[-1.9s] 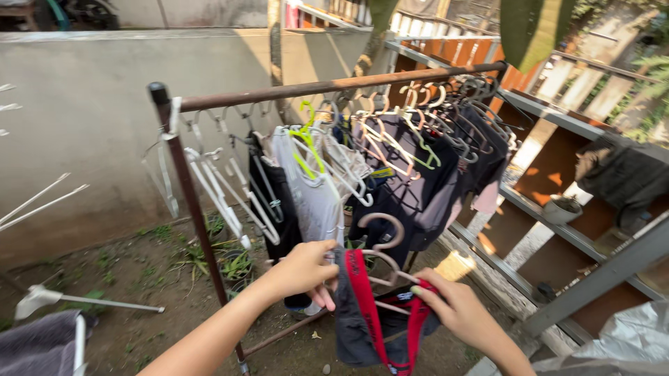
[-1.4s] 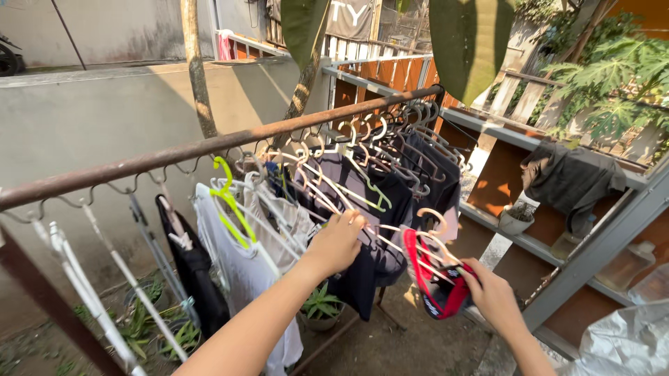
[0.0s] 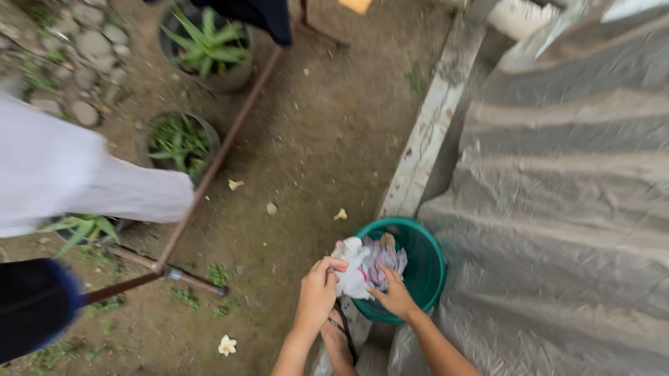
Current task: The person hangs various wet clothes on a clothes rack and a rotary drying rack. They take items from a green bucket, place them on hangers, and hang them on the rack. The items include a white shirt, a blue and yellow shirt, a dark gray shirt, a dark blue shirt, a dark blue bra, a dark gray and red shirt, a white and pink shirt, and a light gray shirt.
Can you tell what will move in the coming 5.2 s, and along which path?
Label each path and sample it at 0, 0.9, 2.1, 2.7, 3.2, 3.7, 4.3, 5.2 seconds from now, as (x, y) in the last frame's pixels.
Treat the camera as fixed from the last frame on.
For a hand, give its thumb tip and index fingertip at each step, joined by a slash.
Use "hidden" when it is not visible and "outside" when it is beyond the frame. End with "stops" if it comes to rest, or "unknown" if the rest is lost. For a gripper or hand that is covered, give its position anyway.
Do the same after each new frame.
white shirt with pink trim: (352, 267) outside hidden hidden hidden hidden hidden hidden
left hand: (330, 272)/(343, 266) (358, 332)/(394, 331) unknown
right hand: (369, 288)/(380, 266) outside/(380, 373) unknown

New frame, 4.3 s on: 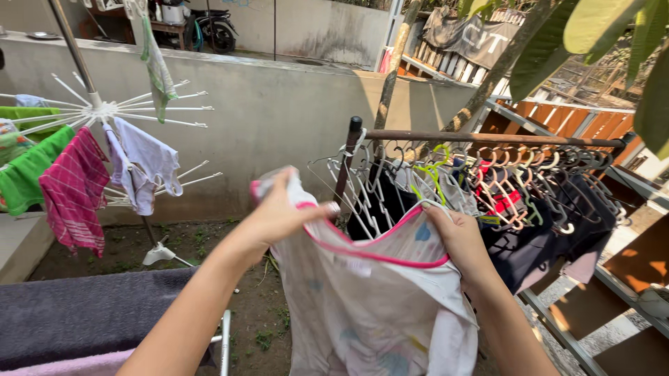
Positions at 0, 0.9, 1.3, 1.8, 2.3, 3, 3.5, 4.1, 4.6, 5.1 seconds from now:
white shirt with pink trim: (366, 308) (295, 276) (315, 264) (326, 286) (331, 294) (325, 304) (317, 304) (318, 283) (317, 282) (312, 272)
thin white wire hanger: (327, 172) (337, 139) (325, 177) (357, 184) (354, 182) (338, 196) (331, 201) (315, 174) (315, 180) (332, 176)
left hand: (328, 207)/(297, 176) (229, 232)/(230, 230) (252, 180)/(255, 190) (269, 186)/(269, 190) (266, 192)/(268, 188) (263, 189)/(272, 185) (265, 177)/(264, 181) (257, 167)/(251, 157) (257, 171)/(250, 163) (277, 157)/(278, 164)
right hand: (429, 210)/(418, 224) (358, 185)/(352, 196) (385, 225)/(366, 219) (432, 239)/(406, 234) (444, 234)/(435, 234) (433, 243)/(420, 247) (398, 237)/(390, 225) (417, 232)/(418, 237) (414, 229)/(411, 221) (404, 200)/(402, 205)

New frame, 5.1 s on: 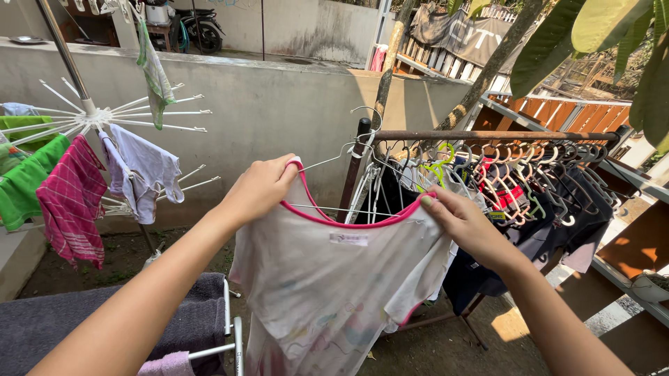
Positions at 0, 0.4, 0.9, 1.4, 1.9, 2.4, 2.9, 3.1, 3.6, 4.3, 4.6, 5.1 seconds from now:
white shirt with pink trim: (334, 282) (353, 260) (341, 244) (336, 239) (282, 342) stops
thin white wire hanger: (350, 183) (378, 164) (354, 160) (338, 172) (338, 182) stops
light gray and beige underwear: hidden hidden hidden hidden hidden outside outside outside outside outside (535, 358) outside
left hand: (293, 165)/(293, 172) (297, 147)/(306, 140) (317, 160)/(322, 150) (300, 218)/(308, 216) (322, 255)/(328, 254) outside outside outside outside (532, 300)/(525, 303) (513, 271)/(484, 288) (516, 280)/(519, 287)
right hand: (426, 205)/(423, 209) (447, 194)/(440, 201) (390, 180)/(388, 185) (362, 199)/(364, 202) (376, 253)/(383, 239) outside outside outside outside outside outside outside

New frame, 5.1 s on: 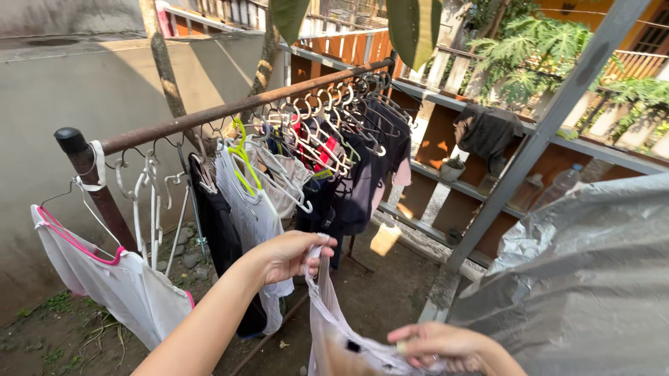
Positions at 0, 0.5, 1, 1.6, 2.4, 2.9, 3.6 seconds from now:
light gray and beige underwear: (350, 345) (368, 249) (398, 217) (364, 212) (441, 251) (439, 241) (378, 183)
gray plastic hanger: hidden hidden hidden (371, 134) (487, 205) (468, 185) (381, 136)
left hand: (328, 238)/(337, 241) (343, 200)/(358, 199) (386, 187)/(386, 175) (371, 200)/(370, 192) (390, 165)/(398, 164) (402, 172)/(404, 162) (369, 164)/(372, 159)
right hand: (406, 328)/(391, 326) (449, 221)/(445, 210) (423, 140)/(403, 144) (375, 155)/(368, 147) (546, 255)/(529, 255) (522, 224)/(510, 218) (396, 146)/(390, 145)

